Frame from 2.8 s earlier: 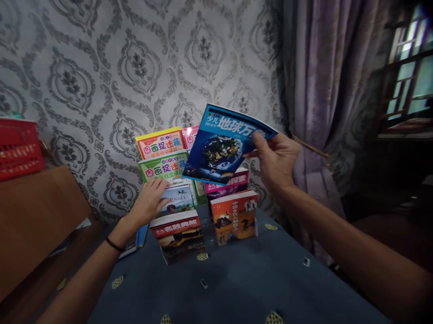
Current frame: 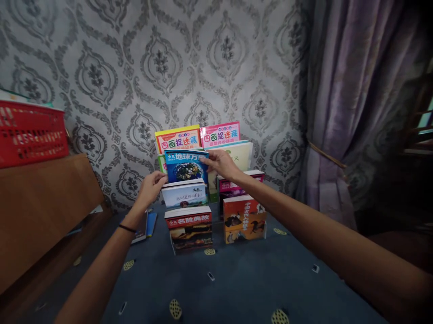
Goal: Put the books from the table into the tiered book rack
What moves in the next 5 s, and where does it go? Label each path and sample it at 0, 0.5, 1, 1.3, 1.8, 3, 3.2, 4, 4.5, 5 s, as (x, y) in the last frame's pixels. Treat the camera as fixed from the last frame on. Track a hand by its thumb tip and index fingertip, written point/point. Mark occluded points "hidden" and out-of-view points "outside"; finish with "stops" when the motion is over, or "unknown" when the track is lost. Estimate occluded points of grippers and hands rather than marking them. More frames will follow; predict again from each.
left hand: (168, 177)/(168, 179) (165, 161)/(168, 153) (164, 162)/(167, 158) (163, 162)/(166, 159) (162, 173)/(160, 166) (165, 177)/(164, 180) (164, 177)/(164, 181) (159, 173)/(161, 173) (164, 180)/(164, 184) (165, 171)/(165, 174)
right hand: (197, 160)/(200, 162) (192, 165)/(198, 166) (190, 166)/(197, 168) (189, 166)/(198, 168) (191, 169)/(197, 172) (199, 183)/(202, 183) (197, 183)/(202, 182) (198, 177)/(203, 182) (197, 177)/(199, 179) (197, 173)/(199, 175)

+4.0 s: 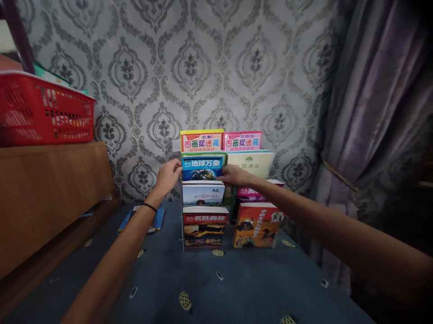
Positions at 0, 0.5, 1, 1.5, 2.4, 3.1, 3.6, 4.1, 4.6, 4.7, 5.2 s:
left hand: (181, 169)/(183, 169) (185, 177)/(183, 180) (187, 168)/(186, 171) (186, 168)/(185, 171) (184, 174)/(182, 178) (183, 175)/(181, 179) (184, 172)/(181, 175) (181, 168)/(180, 170) (181, 153)/(189, 153) stops
right hand: (217, 179)/(223, 184) (216, 178)/(218, 181) (216, 175)/(217, 177) (218, 175)/(218, 179) (214, 179)/(217, 182) (215, 177)/(218, 181) (216, 175)/(217, 177) (215, 176)/(216, 177) (215, 161)/(219, 165) stops

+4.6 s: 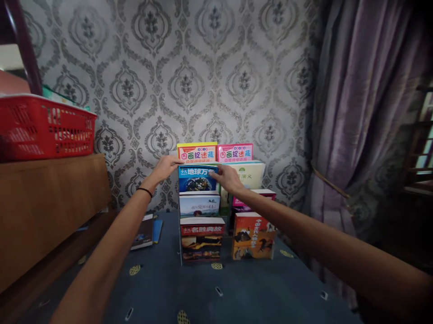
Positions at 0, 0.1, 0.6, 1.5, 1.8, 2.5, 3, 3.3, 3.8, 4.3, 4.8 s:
left hand: (178, 165)/(185, 165) (179, 165)/(185, 165) (179, 165)/(182, 166) (178, 170)/(182, 164) (177, 171)/(182, 165) (178, 176)/(181, 163) (179, 175)/(181, 163) (180, 174)/(183, 162) (182, 172)/(183, 163) (183, 171)/(184, 164) (174, 177)/(176, 175)
right hand: (210, 173)/(214, 176) (210, 173)/(214, 177) (210, 173)/(215, 177) (218, 174)/(218, 163) (218, 175)/(217, 164) (196, 170)/(185, 163) (197, 173)/(186, 164) (196, 175)/(186, 163) (203, 175)/(195, 162) (203, 175)/(195, 162) (204, 172)/(199, 160)

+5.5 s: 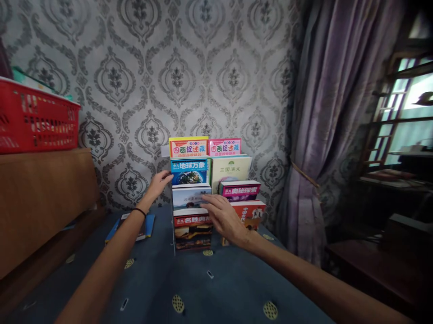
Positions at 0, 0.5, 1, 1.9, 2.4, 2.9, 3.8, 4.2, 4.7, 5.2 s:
dark purple illustrated novel: (132, 228) (132, 228) (132, 228) (132, 228) (132, 227) (127, 232) (149, 315) (153, 294) outside outside
left hand: (173, 175)/(175, 175) (146, 206)/(150, 206) (142, 214)/(148, 214) (135, 183)/(143, 182) (129, 242)/(132, 230) (120, 255)/(127, 246) outside (146, 253)/(144, 257) (147, 277)/(146, 284) (177, 305)/(179, 280)
right hand: (209, 210)/(198, 207) (208, 278)/(200, 282) unknown

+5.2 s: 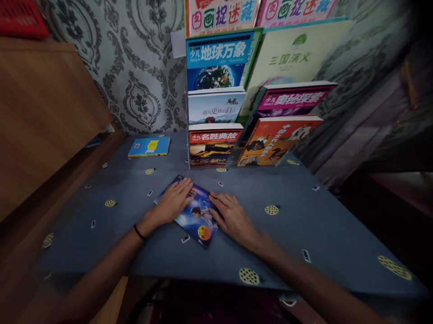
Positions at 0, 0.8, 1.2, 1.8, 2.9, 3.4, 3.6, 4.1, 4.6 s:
dark purple illustrated novel: (191, 211) (193, 210) (195, 211) (189, 207) (184, 214) (184, 210) (184, 212) (183, 213) (190, 188)
left hand: (193, 199)/(195, 185) (183, 188)/(185, 178) (188, 192)/(187, 181) (190, 243)/(205, 233) (184, 240)/(194, 226) (178, 231)/(185, 225) (176, 226)/(177, 214) (162, 202)/(153, 192) (186, 196)/(183, 185)
right hand: (211, 208)/(206, 198) (200, 205)/(196, 188) (217, 209)/(209, 194) (215, 227)/(209, 215) (173, 195)/(170, 182) (181, 243)/(176, 217) (186, 256)/(178, 226) (189, 259)/(180, 228) (203, 221)/(193, 195)

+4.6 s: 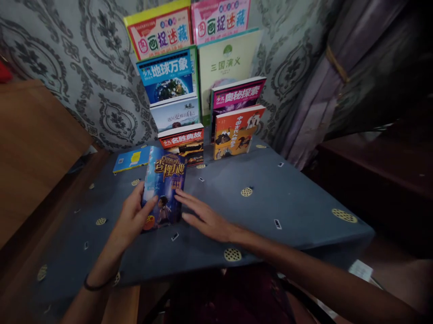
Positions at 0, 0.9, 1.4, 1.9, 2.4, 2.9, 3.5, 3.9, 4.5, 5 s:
dark purple illustrated novel: (163, 188) (191, 203) (189, 208) (191, 208) (190, 208) (191, 211) (183, 180) (184, 186) (194, 197) (191, 196)
left hand: (161, 196)/(158, 187) (180, 230)/(190, 220) (194, 224)/(198, 209) (184, 202)/(180, 189) (182, 211)/(177, 197) (193, 232)/(193, 212) (157, 188)/(163, 191) (160, 174)/(166, 186) (197, 192)/(193, 182) (202, 193)/(195, 176)
right hand: (181, 215)/(171, 194) (168, 229)/(161, 213) (202, 202)/(199, 188) (202, 201)/(198, 188) (202, 201)/(198, 187) (202, 200)/(200, 190) (210, 175)/(199, 173) (191, 187)/(186, 185) (204, 175)/(193, 188) (201, 182)/(192, 184)

